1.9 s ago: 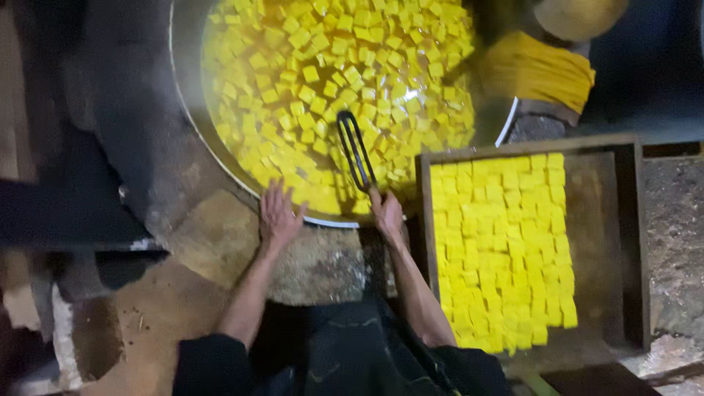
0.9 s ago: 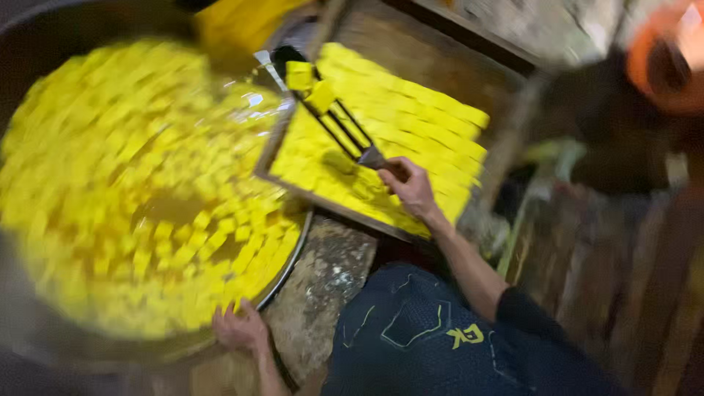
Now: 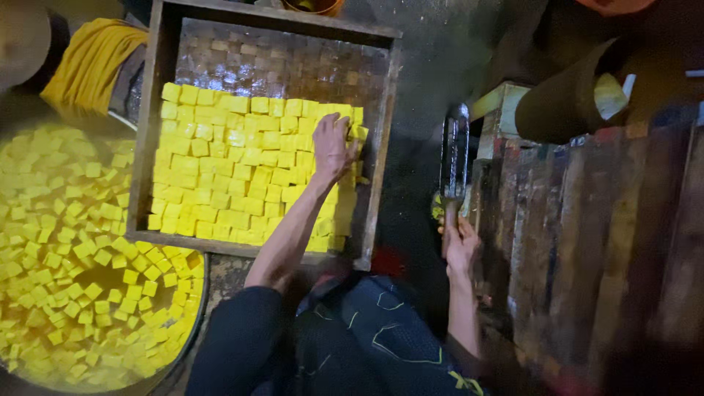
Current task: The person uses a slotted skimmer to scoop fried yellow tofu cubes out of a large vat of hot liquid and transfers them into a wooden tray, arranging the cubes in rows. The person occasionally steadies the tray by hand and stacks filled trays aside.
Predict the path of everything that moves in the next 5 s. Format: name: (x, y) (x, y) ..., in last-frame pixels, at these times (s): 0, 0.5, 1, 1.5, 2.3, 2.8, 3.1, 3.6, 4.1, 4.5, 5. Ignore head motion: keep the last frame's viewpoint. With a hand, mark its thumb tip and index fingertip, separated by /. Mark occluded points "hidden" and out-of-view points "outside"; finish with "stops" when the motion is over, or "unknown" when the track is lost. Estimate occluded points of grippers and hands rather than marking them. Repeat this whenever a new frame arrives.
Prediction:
black slotted skimmer: (454, 171) (420, 115) (130, 255) (128, 248) (122, 261) (111, 258) (69, 306) (188, 130) (261, 49) (282, 53) (274, 67)
scoop of yellow tofu cubes: hidden hidden hidden hidden (114, 265) (86, 285) (30, 319) (149, 126) (189, 65) (204, 63) (203, 73)
left hand: (361, 136)/(349, 111) (327, 177)/(315, 159) (159, 312)/(146, 319) (179, 309)/(171, 314) (176, 308)/(175, 312) (178, 309)/(178, 313) (187, 309)/(183, 314) (181, 315)/(176, 317) (151, 154)/(133, 144) (220, 63)/(211, 43) (167, 71)/(159, 35)
right hand: (449, 225)/(451, 214) (423, 173)/(418, 179) (178, 249)/(194, 246) (142, 252)/(162, 243) (155, 255)/(173, 253) (119, 258)/(133, 242) (95, 290)/(114, 286) (236, 140)/(243, 136) (296, 76)/(311, 66) (321, 90)/(329, 77) (315, 101)/(321, 87)

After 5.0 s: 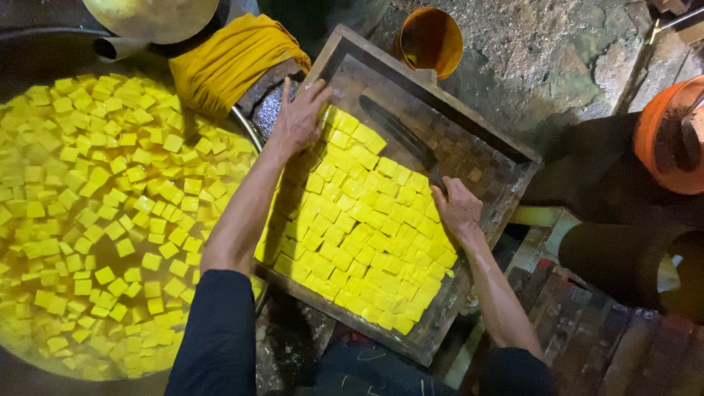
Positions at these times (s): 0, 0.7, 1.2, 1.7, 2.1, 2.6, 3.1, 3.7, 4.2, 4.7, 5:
black slotted skimmer: (407, 141) (314, 128) (212, 262) (129, 246) (122, 233) (160, 257) (59, 234) (416, 174) (451, 170) (497, 223) (474, 181)
scoop of yellow tofu cubes: hidden hidden hidden (77, 233) (61, 225) (127, 264) (28, 231) (408, 170) stops
left hand: (322, 114)/(334, 83) (188, 305)/(174, 305) (201, 320)/(187, 322) (214, 326)/(203, 325) (209, 326)/(199, 327) (210, 327)/(202, 329) (202, 329)/(196, 332) (185, 322)/(178, 320) (361, 181)/(348, 161) (403, 146)/(412, 139) (389, 170)/(401, 158)
right hand: (433, 189)/(443, 179) (350, 198)/(351, 201) (235, 272)/(254, 263) (136, 255)/(160, 260) (155, 253)/(170, 254) (182, 271)/(202, 267) (129, 258)/(139, 256) (450, 212)/(457, 207) (470, 215)/(482, 207) (509, 278)/(516, 272) (488, 228)/(500, 225)

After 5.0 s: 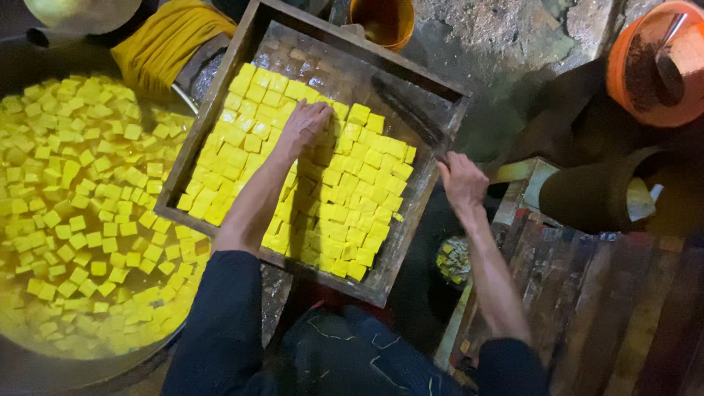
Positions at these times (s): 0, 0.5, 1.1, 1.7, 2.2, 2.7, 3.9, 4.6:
black slotted skimmer: (416, 121) (326, 90) (180, 237) (92, 219) (357, 157) (446, 138) (351, 154) (184, 244)
scoop of yellow tofu cubes: hidden hidden hidden (55, 202) (331, 123) (377, 126) hidden hidden
left hand: (327, 119)/(337, 106) (161, 281)/(147, 277) (173, 305)/(164, 308) (180, 311)/(172, 313) (154, 316)/(150, 320) (274, 187)/(269, 178) (279, 215)/(264, 202) (168, 307)/(153, 310)
right hand: (437, 166)/(449, 162) (361, 154)/(365, 154) (202, 241)/(220, 232) (133, 240)/(146, 241) (393, 197)/(398, 192) (475, 170)/(492, 165) (380, 198)/(380, 200) (211, 243)/(229, 232)

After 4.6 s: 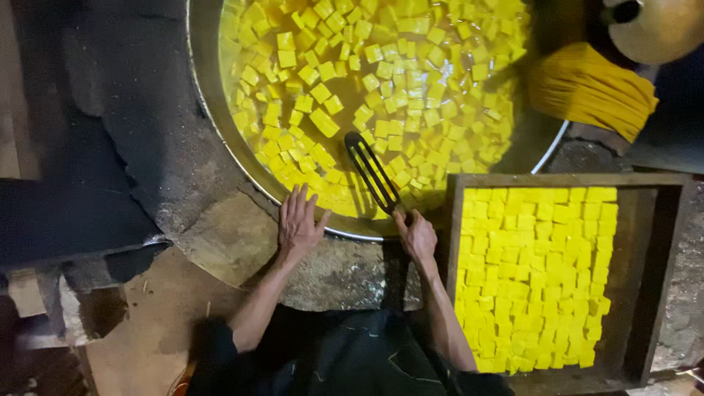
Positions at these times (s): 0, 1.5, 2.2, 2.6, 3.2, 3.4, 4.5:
black slotted skimmer: (376, 179) (337, 98) (534, 203) (621, 270) (627, 274) (591, 260) (512, 235)
scoop of yellow tofu cubes: hidden (337, 72) (541, 182) (630, 247) (613, 233) (615, 238) hidden
left hand: (327, 212)/(314, 194) (324, 213)/(311, 200) (386, 235)/(386, 219) (467, 268)/(478, 251) (470, 262)/(475, 245) (471, 262)/(475, 246) (419, 193)/(422, 176)
right hand: (396, 213)/(406, 219) (335, 124)/(338, 131) (514, 250)/(519, 248) (595, 307)/(609, 304) (601, 316)/(608, 310) (590, 305)/(579, 304) (473, 287)/(475, 289)

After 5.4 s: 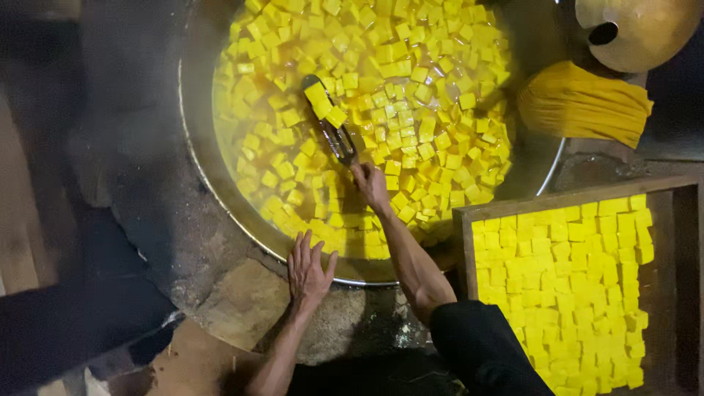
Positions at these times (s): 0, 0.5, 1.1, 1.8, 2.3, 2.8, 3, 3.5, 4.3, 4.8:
black slotted skimmer: (336, 132) (389, 173) (390, 122) (606, 281) (645, 325) (634, 337) (655, 352) (410, 207) (350, 170) (365, 188)
scoop of yellow tofu cubes: (324, 105) (389, 167) (385, 102) (602, 253) (626, 296) (624, 308) hidden hidden hidden hidden
scoop of yellow tofu cubes: hidden hidden hidden hidden hidden hidden hidden hidden (320, 152) (348, 158)
left hand: (335, 254)/(320, 242) (334, 257)/(320, 247) (326, 259)/(313, 249) (465, 289)/(470, 271) (476, 291)/(480, 269) (481, 294)/(486, 273) (485, 296)/(488, 275) (379, 250)/(363, 230) (362, 265)/(343, 246) (347, 264)/(331, 249)
right hand: (348, 161)/(352, 167) (399, 211)/(404, 216) (385, 155)/(388, 161) (595, 330)/(586, 327) (629, 359)/(638, 365) (611, 363)/(624, 370) (636, 376)/(653, 378) (430, 255)/(424, 261) (370, 194)/(387, 194) (397, 232)/(393, 229)

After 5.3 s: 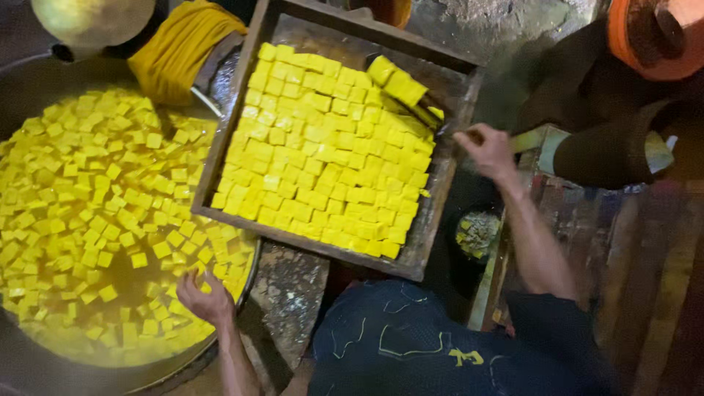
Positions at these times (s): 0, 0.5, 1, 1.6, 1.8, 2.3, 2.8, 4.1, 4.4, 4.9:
black slotted skimmer: (416, 103) (457, 79) (508, 156) (193, 218) (187, 245) (119, 239) (392, 127) (334, 133) (198, 237) (189, 241)
scoop of yellow tofu cubes: (397, 81) (417, 88) (415, 88) hidden hidden hidden hidden hidden hidden hidden
scoop of yellow tofu cubes: hidden hidden hidden hidden hidden (66, 231) (361, 85) hidden hidden hidden
left hand: (208, 272)/(192, 271) (372, 119)/(360, 102) (435, 86)/(413, 49) (208, 282)/(190, 286) (220, 286)/(204, 290) (226, 293)/(212, 297) (226, 259)/(212, 256) (218, 245)/(196, 248) (208, 296)/(188, 302) (223, 294)/(207, 301)
right hand: (456, 136)/(464, 136) (481, 111)/(497, 104) (517, 202)/(515, 205) (245, 222)/(254, 224) (215, 244)/(233, 235) (168, 245)/(176, 244) (422, 168)/(429, 167) (379, 170)/(381, 173) (243, 231)/(256, 226) (203, 241)/(221, 234)

